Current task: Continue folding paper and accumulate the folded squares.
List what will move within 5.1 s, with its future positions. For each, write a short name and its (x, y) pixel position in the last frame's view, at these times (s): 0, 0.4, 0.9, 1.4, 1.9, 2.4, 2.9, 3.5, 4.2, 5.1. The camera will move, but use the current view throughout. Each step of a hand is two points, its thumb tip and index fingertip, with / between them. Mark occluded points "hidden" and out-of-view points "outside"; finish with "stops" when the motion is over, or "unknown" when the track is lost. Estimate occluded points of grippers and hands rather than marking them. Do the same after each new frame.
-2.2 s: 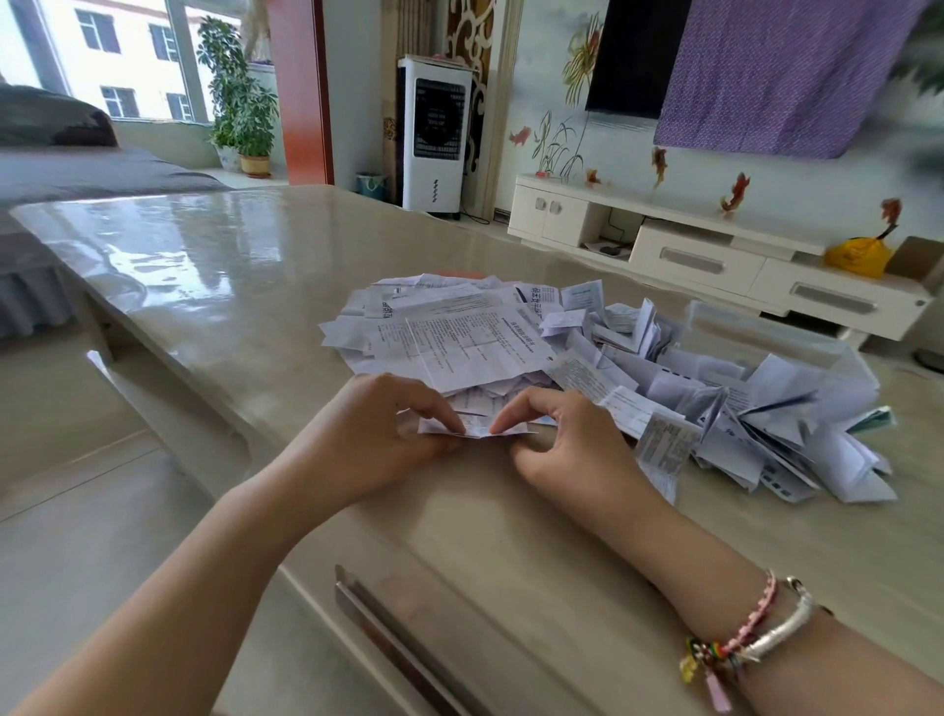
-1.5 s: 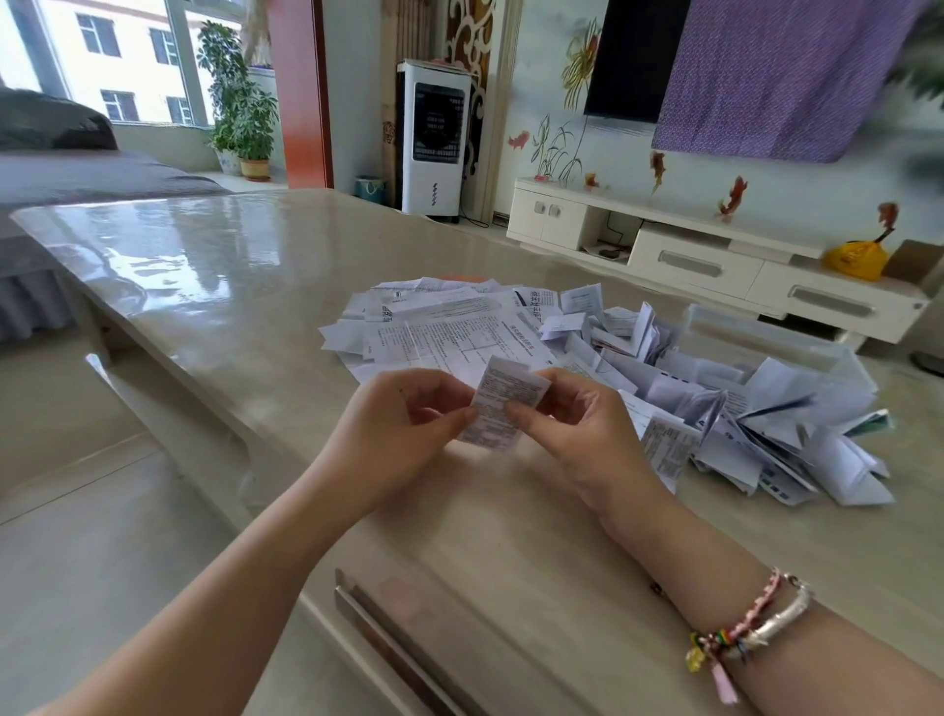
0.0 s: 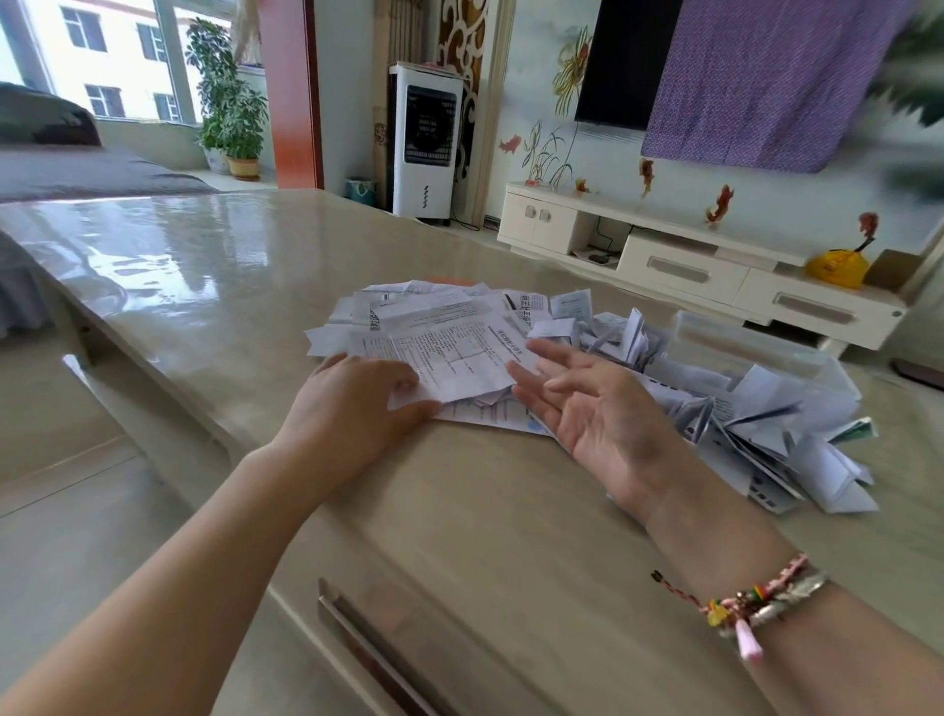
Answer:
white paper leaflet: (460, 351) (453, 353) (466, 394) (453, 359) (464, 412) (454, 368) (465, 443) (467, 450) (462, 441) (481, 419)
left hand: (438, 392)/(418, 376) (387, 375)/(398, 374) (471, 431)/(467, 406) (402, 385)/(387, 359) (432, 416)/(441, 365) (427, 384)/(373, 295) (416, 454)/(435, 437) (445, 440)/(446, 381) (468, 446)/(465, 439) (463, 399)/(461, 425)
right hand: (545, 389)/(522, 344) (534, 405)/(504, 368) (481, 431)/(477, 426) (512, 387)/(529, 404) (510, 413)/(535, 379) (518, 391)/(513, 383) (511, 458)/(488, 446) (501, 443)/(499, 410) (498, 455)/(477, 445) (497, 393)/(509, 375)

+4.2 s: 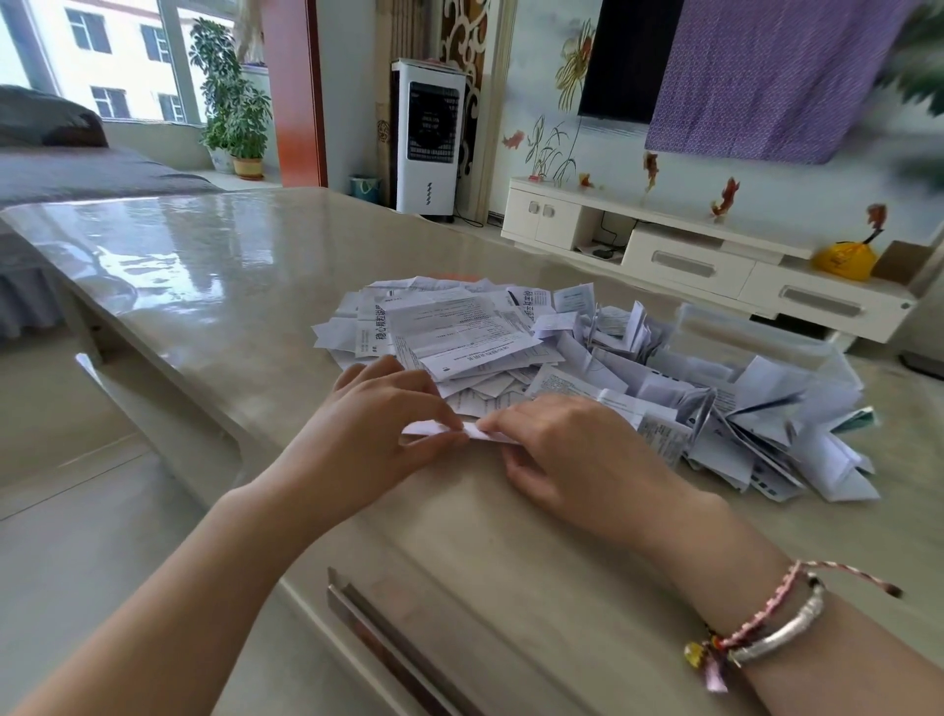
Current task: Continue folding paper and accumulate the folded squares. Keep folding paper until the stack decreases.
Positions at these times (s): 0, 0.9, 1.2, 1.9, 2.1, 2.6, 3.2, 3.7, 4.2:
white paper leaflet: (466, 431) (486, 410) (484, 416) (482, 421) (459, 408) (280, 318) (287, 319) (272, 328) (272, 328)
white paper leaflet: (459, 332) (459, 332) (459, 332) (459, 332) (459, 332) (440, 333) (417, 351) (424, 360) (455, 356)
left hand: (472, 436)/(469, 430) (467, 391)/(465, 416) (466, 386)/(478, 402) (477, 398)/(478, 400) (455, 388)/(454, 391) (285, 326)/(254, 290) (281, 331)/(266, 297) (297, 370)/(350, 300) (410, 372)/(409, 395)
right hand: (502, 445)/(482, 436) (500, 385)/(512, 367) (501, 392)/(509, 393) (497, 398)/(503, 410) (483, 387)/(483, 397) (480, 370)/(459, 330) (463, 373)/(444, 360) (467, 385)/(457, 383) (496, 375)/(510, 304)

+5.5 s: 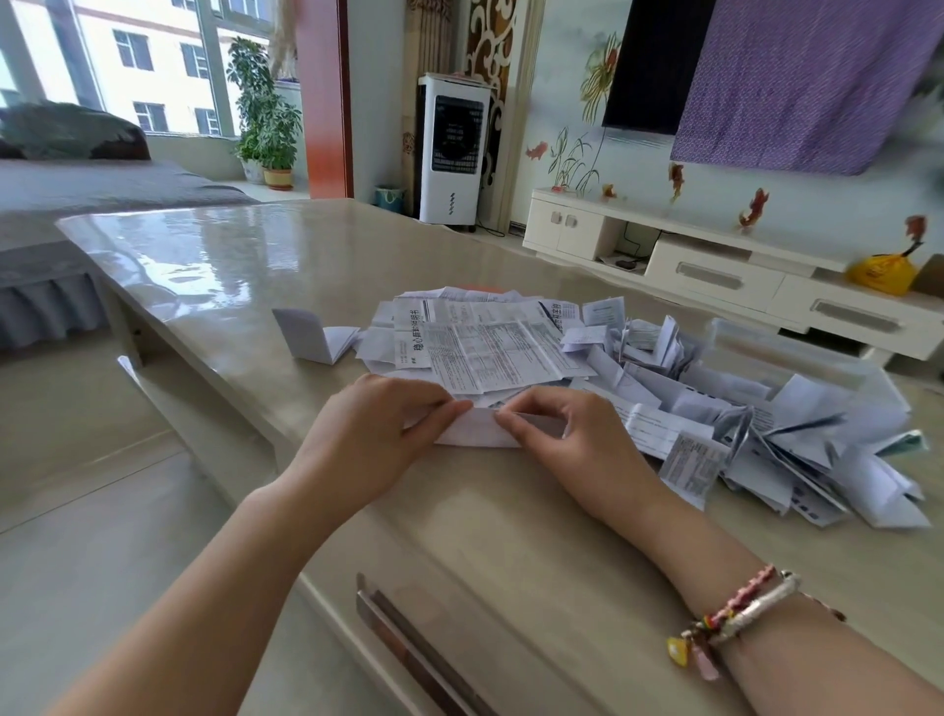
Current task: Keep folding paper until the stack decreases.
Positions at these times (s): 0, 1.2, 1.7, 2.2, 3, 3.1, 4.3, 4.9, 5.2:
white paper leaflet: (316, 340) (316, 340) (316, 340) (316, 340) (313, 343) (306, 346) (274, 311) (281, 314) (281, 314)
white paper leaflet: (479, 427) (469, 421) (492, 394) (513, 424) (428, 395) (393, 380) (342, 302) stops
printed paper leaflet: (499, 351) (499, 351) (499, 351) (499, 351) (499, 351) (499, 351) (491, 333) (487, 364) (462, 398)
left hand: (467, 397)/(445, 430) (461, 399)/(458, 387) (474, 402)/(460, 292) (497, 405)/(512, 409) (332, 349)/(327, 349) (305, 348)/(281, 311) (289, 348)/(276, 298) (375, 394)/(387, 336) (439, 415)/(435, 402)
right hand: (497, 415)/(498, 426) (486, 434)/(497, 444) (520, 389)/(507, 407) (510, 388)/(507, 383) (447, 390)/(448, 385) (413, 377)/(416, 368) (401, 364)/(431, 318) (452, 396)/(437, 404) (479, 389)/(471, 398)

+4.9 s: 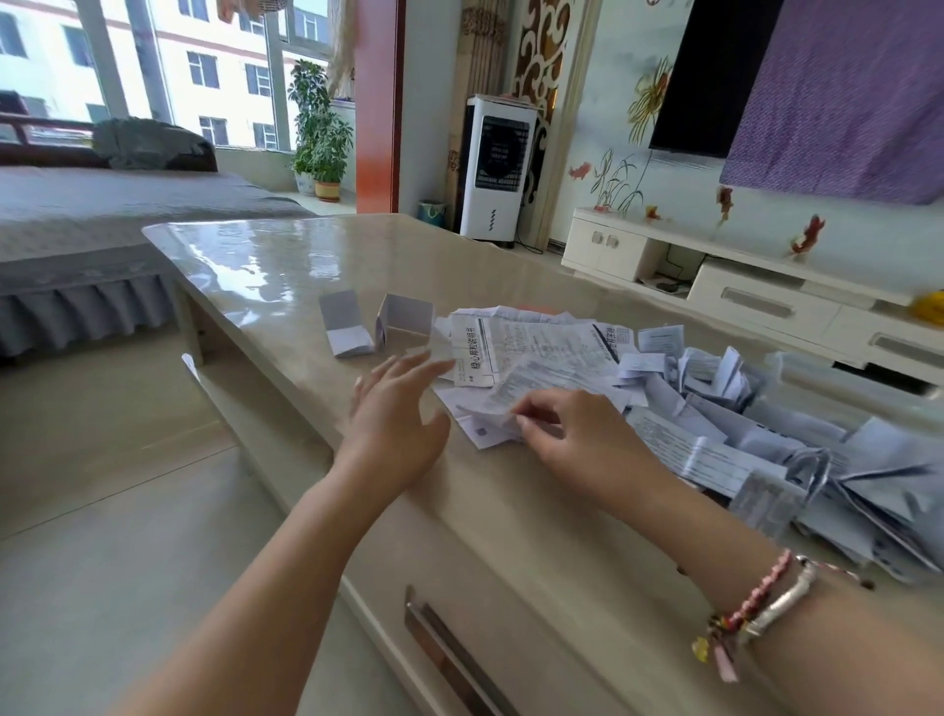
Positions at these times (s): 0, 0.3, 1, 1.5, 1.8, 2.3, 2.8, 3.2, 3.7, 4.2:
printed paper leaflet: (553, 388) (528, 420) (528, 430) (520, 449) (517, 448) (520, 450) (519, 445) (529, 438) (530, 431) (520, 431)
left hand: (438, 410)/(452, 354) (501, 434)/(497, 422) (493, 429)/(483, 362) (523, 465)/(507, 418) (514, 457)/(504, 432) (523, 463)/(508, 446) (522, 473)/(513, 439) (504, 437)/(498, 433) (509, 427)/(491, 393) (506, 416)/(475, 369)
right hand: (516, 417)/(501, 424) (547, 413)/(539, 422) (551, 441)/(569, 378) (517, 470)/(520, 441) (525, 470)/(526, 443) (523, 475)/(529, 448) (520, 461)/(534, 448) (525, 470)/(535, 437) (557, 422)/(576, 447) (539, 451)/(531, 437)

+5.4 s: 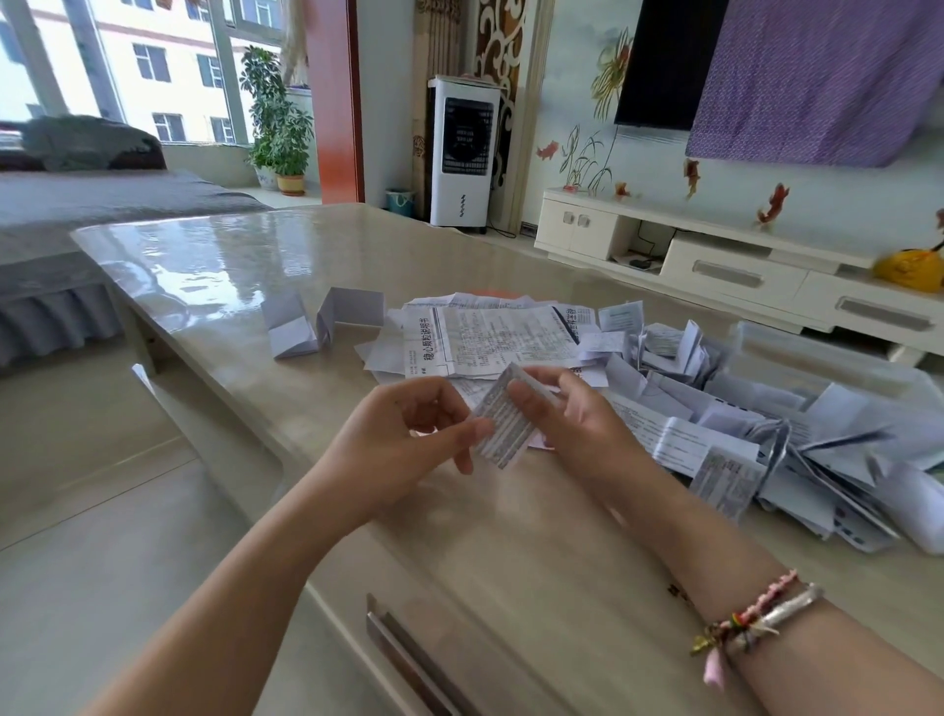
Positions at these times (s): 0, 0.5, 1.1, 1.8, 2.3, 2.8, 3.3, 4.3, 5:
printed paper leaflet: (509, 415) (488, 420) (577, 335) (633, 311) stops
paper leaflet with black stripe: (491, 337) (491, 337) (491, 337) (490, 356) (495, 373) (492, 374) (473, 385) (478, 411) (476, 419)
left hand: (493, 426)/(468, 437) (467, 418)/(463, 378) (479, 367)/(478, 353) (448, 389)/(466, 388) (458, 420)/(477, 386) (427, 401)/(432, 399) (442, 435)/(444, 392) (439, 412)/(426, 351) (476, 433)/(458, 418)
right hand: (508, 391)/(505, 374) (510, 398)/(500, 378) (613, 353)/(593, 340) (561, 380)/(543, 351) (498, 425)/(494, 388) (489, 435)/(502, 398) (510, 432)/(480, 419) (514, 428)/(522, 376) (485, 442)/(498, 413)

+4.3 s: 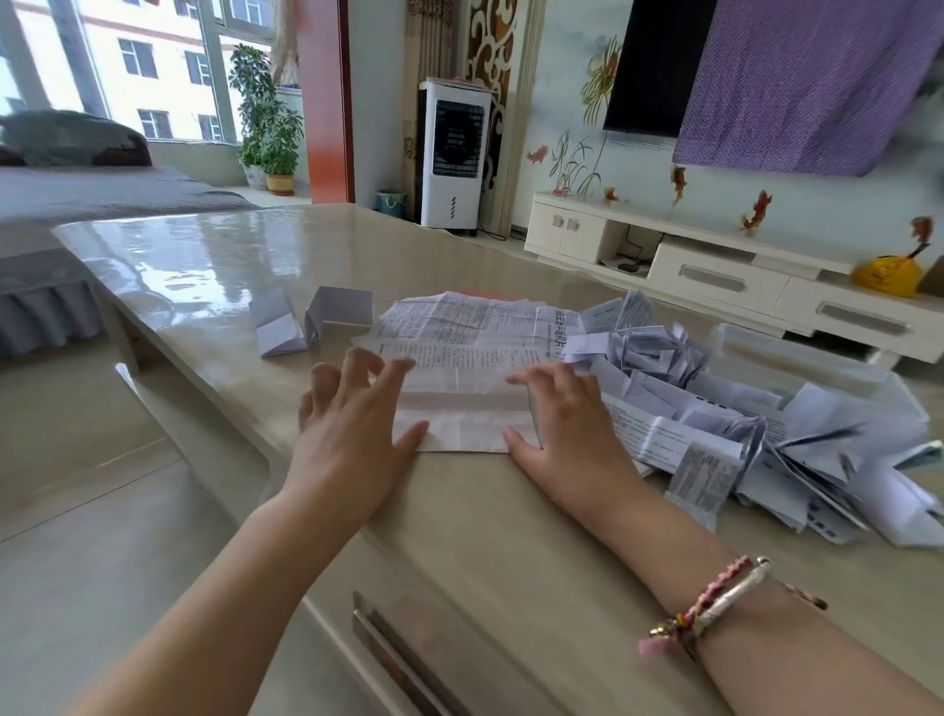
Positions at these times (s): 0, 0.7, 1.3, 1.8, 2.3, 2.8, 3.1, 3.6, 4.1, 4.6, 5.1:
paper leaflet with black stripe: (465, 409) (463, 416) (465, 406) (464, 423) (457, 422) (466, 412) (491, 406) (487, 393) (618, 298) (660, 327) (660, 327)
large printed paper sheet: (457, 359) (457, 359) (457, 359) (457, 359) (457, 359) (457, 359) (457, 359) (457, 359) (468, 402) (468, 400) (450, 389)
left hand: (426, 410)/(413, 349) (462, 429)/(445, 415) (445, 402)/(416, 433) (436, 422)/(433, 339) (463, 442)/(448, 380) (493, 438)/(455, 336) (471, 403)/(457, 439) (454, 358)/(462, 387) (483, 430)/(446, 372) (486, 433)/(453, 391) (464, 412)/(449, 410)
right hand: (500, 426)/(509, 375) (471, 439)/(485, 411) (477, 428)/(490, 426) (494, 428)/(510, 399) (470, 436)/(478, 426) (482, 411)/(471, 408) (507, 385)/(516, 362) (531, 411)/(508, 420) (598, 340)/(595, 294) (527, 387)/(500, 360) (469, 447)/(477, 376)

